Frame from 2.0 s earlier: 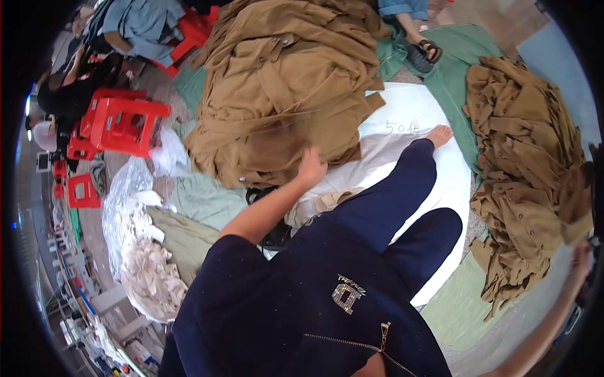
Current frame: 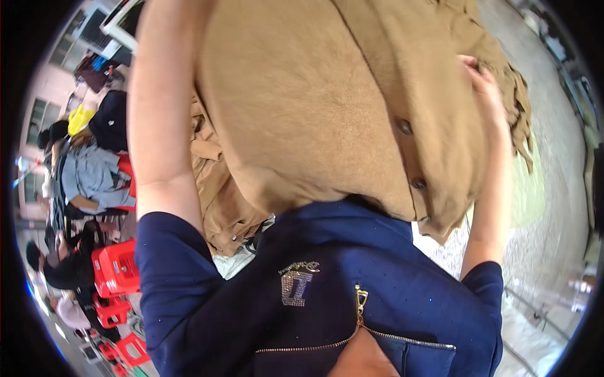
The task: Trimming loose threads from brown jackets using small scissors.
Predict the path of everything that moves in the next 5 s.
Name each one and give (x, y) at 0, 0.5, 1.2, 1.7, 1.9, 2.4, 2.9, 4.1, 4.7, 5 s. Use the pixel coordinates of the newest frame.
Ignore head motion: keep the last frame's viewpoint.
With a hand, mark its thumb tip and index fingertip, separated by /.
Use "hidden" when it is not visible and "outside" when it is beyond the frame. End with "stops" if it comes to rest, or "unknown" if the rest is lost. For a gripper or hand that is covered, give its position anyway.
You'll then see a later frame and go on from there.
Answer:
small black thread scissors: hidden (424, 158) (383, 152) (393, 132) (391, 131) (387, 128) (382, 125) (385, 142) (412, 153) (420, 156)
brown buttoned knit jacket: (340, 108) (356, 161) (361, 159) (362, 160) (362, 160) (365, 157) (366, 154) (363, 156) (362, 155) (360, 148)
right hand: (462, 65)/(458, 57) (409, 156)/(412, 151) (384, 155)/(388, 148) (393, 137)/(397, 135) (392, 135)/(395, 135) (401, 143)/(402, 142) (381, 131)/(386, 125) (386, 149)/(390, 142) (403, 150)/(402, 147) (409, 151)/(404, 148)

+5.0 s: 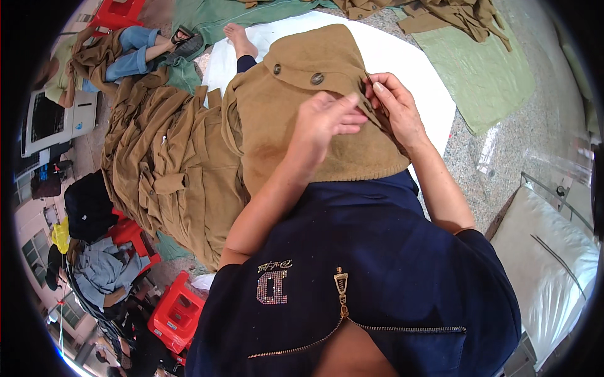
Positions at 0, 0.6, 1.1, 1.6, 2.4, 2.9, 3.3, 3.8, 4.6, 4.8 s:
small black thread scissors: (389, 89) (417, 92) (376, 117) (395, 92) (402, 127) (398, 130) (350, 92) (309, 65) (350, 46) (352, 48)
brown buttoned knit jacket: (311, 108) (317, 107) (317, 107) (318, 111) (320, 105) (320, 108) (311, 119) (299, 126) (313, 115) (309, 119)
left hand: (345, 90)/(349, 99) (348, 99)/(346, 106) (354, 97)/(353, 108) (298, 69)/(319, 66) (376, 101)/(364, 108) (384, 113)/(378, 118) (409, 172)/(403, 170) (259, 131)/(238, 133) (253, 129)/(250, 131) (233, 133)/(233, 133)
right hand: (373, 86)/(365, 83) (410, 87)/(415, 82) (380, 125)/(386, 112) (386, 101)/(382, 95) (404, 136)/(409, 116) (401, 138)/(403, 122) (423, 104)/(431, 85) (319, 73)/(313, 58) (352, 50)/(344, 38) (354, 50)/(344, 40)

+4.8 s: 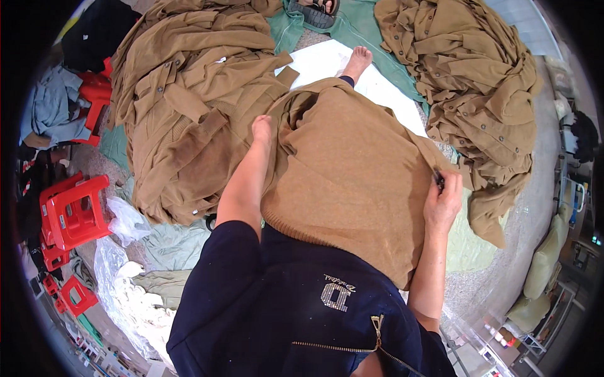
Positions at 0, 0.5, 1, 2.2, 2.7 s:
small black thread scissors: (439, 181) (501, 316) (371, 217) (400, 262) hidden
brown buttoned knit jacket: (351, 179) (397, 232) (380, 208) (364, 219) (335, 171)
left hand: (269, 115)/(268, 115) (321, 128)/(327, 125) (283, 204)/(279, 201) (183, 152)/(198, 139) unknown
right hand: (437, 182)/(441, 173) (480, 305)/(489, 302) (373, 221)/(375, 214) (393, 261)/(389, 254) unknown

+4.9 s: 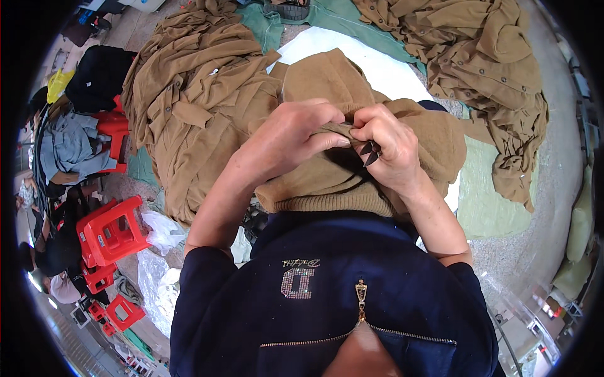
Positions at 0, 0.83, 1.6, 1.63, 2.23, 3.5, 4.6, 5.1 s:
small black thread scissors: (370, 153) (381, 129) (379, 175) (380, 172) (372, 150) (441, 173) (421, 147) (401, 162)
brown buttoned knit jacket: (354, 141) (353, 143) (348, 142) (349, 142) (351, 131) (365, 135) (381, 138) (370, 133)
left hand: (340, 142)/(337, 122) (326, 101)/(316, 107) (348, 110)/(342, 117) (349, 110)/(342, 117) (347, 150)/(344, 136) (408, 154)/(408, 143) (406, 149)/(410, 143) (370, 167)/(369, 146)
right hand: (358, 139)/(362, 135) (386, 131)/(385, 123) (367, 150)/(366, 141) (367, 150)/(365, 141) (349, 149)/(356, 146) (422, 148)/(429, 152) (420, 156)/(436, 150) (389, 161)/(392, 146)

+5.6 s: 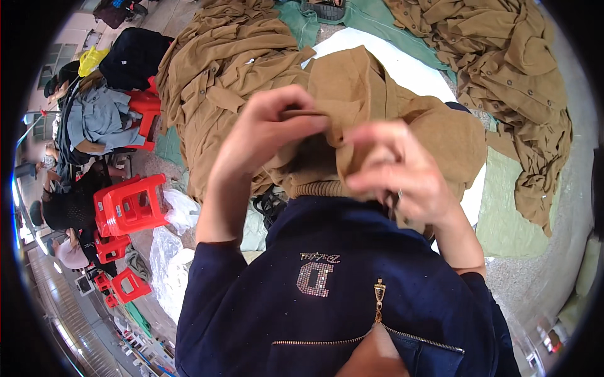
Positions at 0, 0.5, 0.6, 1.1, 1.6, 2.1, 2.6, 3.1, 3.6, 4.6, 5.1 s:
small black thread scissors: (394, 200) (401, 147) (395, 171) (400, 179) (403, 152) (422, 143) (450, 159) (428, 206) (406, 171) (427, 166) (434, 165)
brown buttoned knit jacket: (368, 127) (372, 135) (369, 134) (380, 123) (374, 114) (379, 123) (381, 138) (389, 128) (381, 123) (420, 128) (385, 136)
left hand: (319, 121)/(313, 118) (374, 112)/(371, 113) (378, 110)/(377, 111) (390, 137)/(391, 132) (383, 154)/(389, 133) (384, 141)/(378, 129) (312, 129)/(310, 120) (376, 134)/(376, 134) (380, 156)/(382, 136) (366, 126)/(361, 126) (311, 134)/(303, 131)
right hand: (374, 180)/(359, 174) (394, 131)/(389, 117) (391, 146)/(385, 130) (400, 155)/(399, 140) (387, 148)/(398, 132) (402, 137)/(412, 134) (439, 159)/(440, 147) (415, 169)/(418, 157) (390, 154)/(394, 148) (374, 141)/(385, 141) (431, 171)/(433, 161)

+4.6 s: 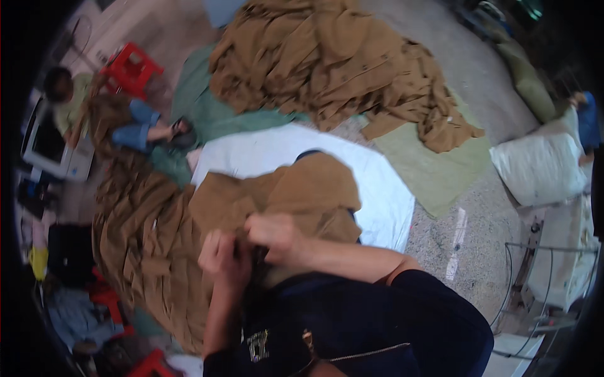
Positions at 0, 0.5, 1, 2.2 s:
small black thread scissors: (308, 222) (318, 213) (332, 185) (268, 257)
brown buttoned knit jacket: (278, 203) (264, 226) (255, 230) (266, 207)
left hand: (240, 235)/(236, 238) (217, 262)/(211, 263) (237, 251)/(231, 246) (252, 262)/(242, 249)
right hand: (254, 239)/(258, 235) (319, 219)/(315, 210) (340, 170)/(323, 162) (256, 255)/(252, 248)

